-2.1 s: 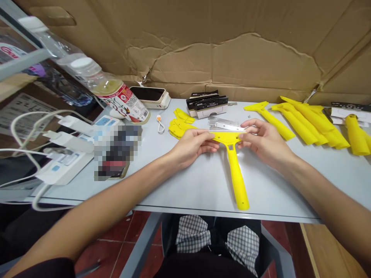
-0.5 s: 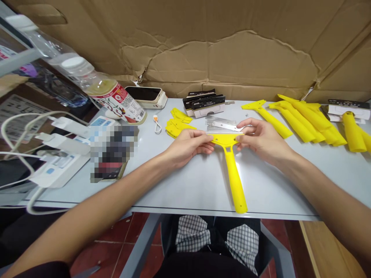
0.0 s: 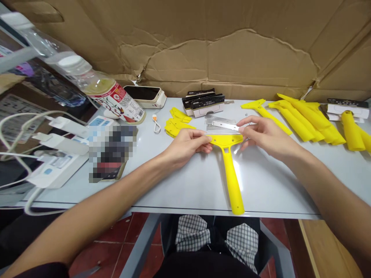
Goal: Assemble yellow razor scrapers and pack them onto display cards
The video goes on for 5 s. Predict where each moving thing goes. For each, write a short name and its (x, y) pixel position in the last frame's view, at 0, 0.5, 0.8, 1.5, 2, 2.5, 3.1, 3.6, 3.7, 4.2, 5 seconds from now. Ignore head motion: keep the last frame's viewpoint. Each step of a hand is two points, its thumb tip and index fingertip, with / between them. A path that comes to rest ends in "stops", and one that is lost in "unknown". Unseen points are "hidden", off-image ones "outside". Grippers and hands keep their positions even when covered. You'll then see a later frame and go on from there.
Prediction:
yellow razor scraper: (230, 167) (229, 166) (229, 166) (230, 168) (230, 169) (236, 172) (237, 176) (233, 169) (232, 169) (234, 168) (232, 166)
small metal screw: hidden hidden hidden hidden (247, 133) (225, 142) (224, 144) (219, 142) stops
left hand: (214, 138)/(212, 144) (212, 138)/(213, 142) (212, 138)/(213, 142) (214, 139)/(213, 144) (215, 139)/(214, 145) (221, 142)/(219, 149) (223, 145)/(222, 152) (218, 139)/(217, 147) (216, 139)/(216, 146) (218, 138)/(219, 143) (215, 135)/(214, 138)
right hand: (235, 130)/(239, 128) (257, 132)/(251, 134) (254, 136)/(250, 138) (254, 135)/(251, 141) (251, 133)/(254, 140) (228, 142)/(226, 145) (226, 141)/(223, 142) (232, 140)/(231, 137) (232, 141)/(233, 140) (235, 144)/(234, 140) (231, 141)/(235, 129)

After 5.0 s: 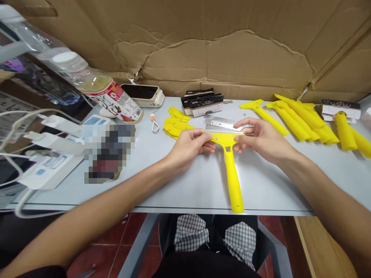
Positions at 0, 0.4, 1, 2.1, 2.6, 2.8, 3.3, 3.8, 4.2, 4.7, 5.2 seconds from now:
yellow razor scraper: (231, 165) (219, 156) (212, 153) (202, 154) (205, 155) (204, 154) (204, 154) (206, 157) stops
small metal screw: (217, 139) hidden hidden (212, 127) (211, 129) (210, 130) (211, 130) (213, 132) stops
small metal screw: hidden hidden hidden hidden hidden hidden (249, 133) (233, 140) stops
left hand: (214, 134)/(213, 138) (226, 149)/(217, 124) (221, 152)/(222, 133) (217, 150)/(211, 151) (220, 149)/(211, 149) (219, 150)/(209, 149) (219, 151)/(211, 150) (223, 154)/(218, 153) stops
right hand: (230, 140)/(234, 129) (229, 134)/(237, 125) (227, 138)/(234, 126) (260, 129)/(254, 131) unknown

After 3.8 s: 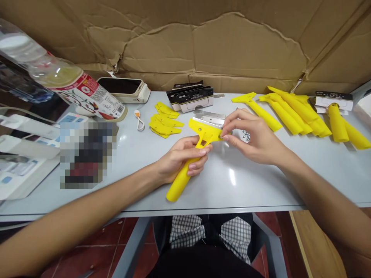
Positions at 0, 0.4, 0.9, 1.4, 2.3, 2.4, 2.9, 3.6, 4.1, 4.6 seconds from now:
small metal screw: (199, 129) (201, 130) (201, 130) (200, 130) (199, 129) (199, 129) (192, 123) (193, 124) (193, 125) (196, 128)
small metal screw: (221, 137) (220, 137) (220, 137) (220, 137) (220, 154) (220, 154) (220, 154) (220, 154) (214, 165) (219, 139)
left hand: (211, 152)/(207, 151) (212, 153)/(207, 154) (213, 153)/(208, 155) (212, 152)/(207, 154) (211, 150)/(207, 150) (211, 150)/(207, 149) (206, 146)/(200, 144) (207, 146)/(201, 146) (207, 146)/(199, 146) (210, 150)/(204, 150)
right hand: (223, 136)/(223, 140) (222, 138)/(222, 141) (221, 138)/(222, 140) (221, 137)/(222, 141) (220, 124)/(213, 113) (218, 128)/(211, 113) (227, 149)/(221, 152) (225, 154)/(213, 158) (220, 165)/(215, 172) (225, 143)/(220, 147)

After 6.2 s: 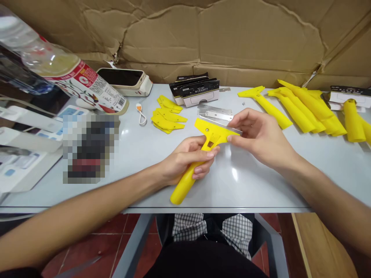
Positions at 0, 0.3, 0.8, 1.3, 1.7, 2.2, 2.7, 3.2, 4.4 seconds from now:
yellow razor scraper: (199, 158) (198, 157) (198, 157) (197, 156) (197, 155) (194, 152) (192, 148) stops
small screwdriver with clear purple and red handle: (265, 127) (265, 127) (265, 127) (265, 127) (265, 127) (256, 125) (246, 128) (247, 129) (244, 123)
small metal screw: (207, 130) (205, 129) (204, 127) (203, 128) (202, 125) (197, 122) (193, 118) stops
small metal screw: (228, 138) (227, 137) (226, 136) (226, 136) (226, 133) (222, 129) (215, 124) stops
left hand: (220, 154)/(213, 156) (220, 154)/(212, 155) (219, 153)/(211, 153) (218, 153)/(211, 153) (217, 151)/(209, 151) (215, 147)/(207, 145) (211, 142)/(203, 141) (211, 141)/(202, 140) (213, 141)/(206, 140)
right hand: (224, 141)/(232, 127) (224, 142)/(231, 127) (236, 131)/(238, 130) (234, 132)/(235, 130) (254, 130)/(259, 129) (255, 128)/(255, 125) (249, 137)/(238, 132) (250, 134)/(240, 130) (255, 124)/(243, 124)

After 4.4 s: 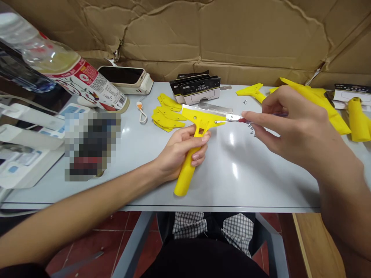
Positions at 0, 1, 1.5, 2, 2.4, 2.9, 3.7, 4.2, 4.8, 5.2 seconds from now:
small screwdriver with clear purple and red handle: (246, 120) (250, 124) (250, 124) (252, 126) (250, 125) (251, 123) (253, 125) stops
small metal screw: (195, 117) (197, 119) (197, 118) (198, 119) (198, 120) (198, 120) (199, 121) stops
small metal screw: (216, 122) (218, 124) (218, 124) (218, 124) (218, 125) (218, 125) (219, 127) stops
right hand: (256, 123)/(244, 123) (253, 128)/(251, 124) (256, 132)/(253, 124) (254, 127)/(260, 126) (253, 130)/(255, 126) (256, 129)/(261, 122) (256, 128)/(260, 122) (253, 128)/(262, 124) (252, 130)/(258, 121) (252, 128)/(263, 127)

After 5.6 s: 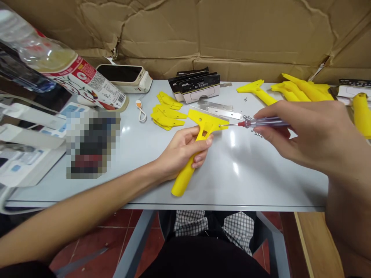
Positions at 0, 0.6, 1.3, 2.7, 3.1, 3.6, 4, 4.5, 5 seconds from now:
yellow razor scraper: (195, 149) (196, 150) (196, 150) (201, 148) (204, 151) (207, 154) (207, 154) stops
small screwdriver with clear purple and red handle: (252, 124) (252, 125) (252, 125) (257, 131) (270, 122) (273, 120) (275, 119) (273, 128) (270, 139)
left hand: (218, 141)/(210, 143) (219, 142)/(211, 144) (221, 143)/(211, 145) (215, 139)/(209, 117) (213, 134)/(211, 128) (216, 140)/(215, 125) (215, 137)/(215, 125) (217, 140)/(215, 123) (218, 141)/(216, 122)
right hand: (260, 129)/(257, 123) (264, 130)/(258, 122) (259, 130)/(254, 126) (261, 134)/(253, 132) (272, 125)/(269, 124) unknown

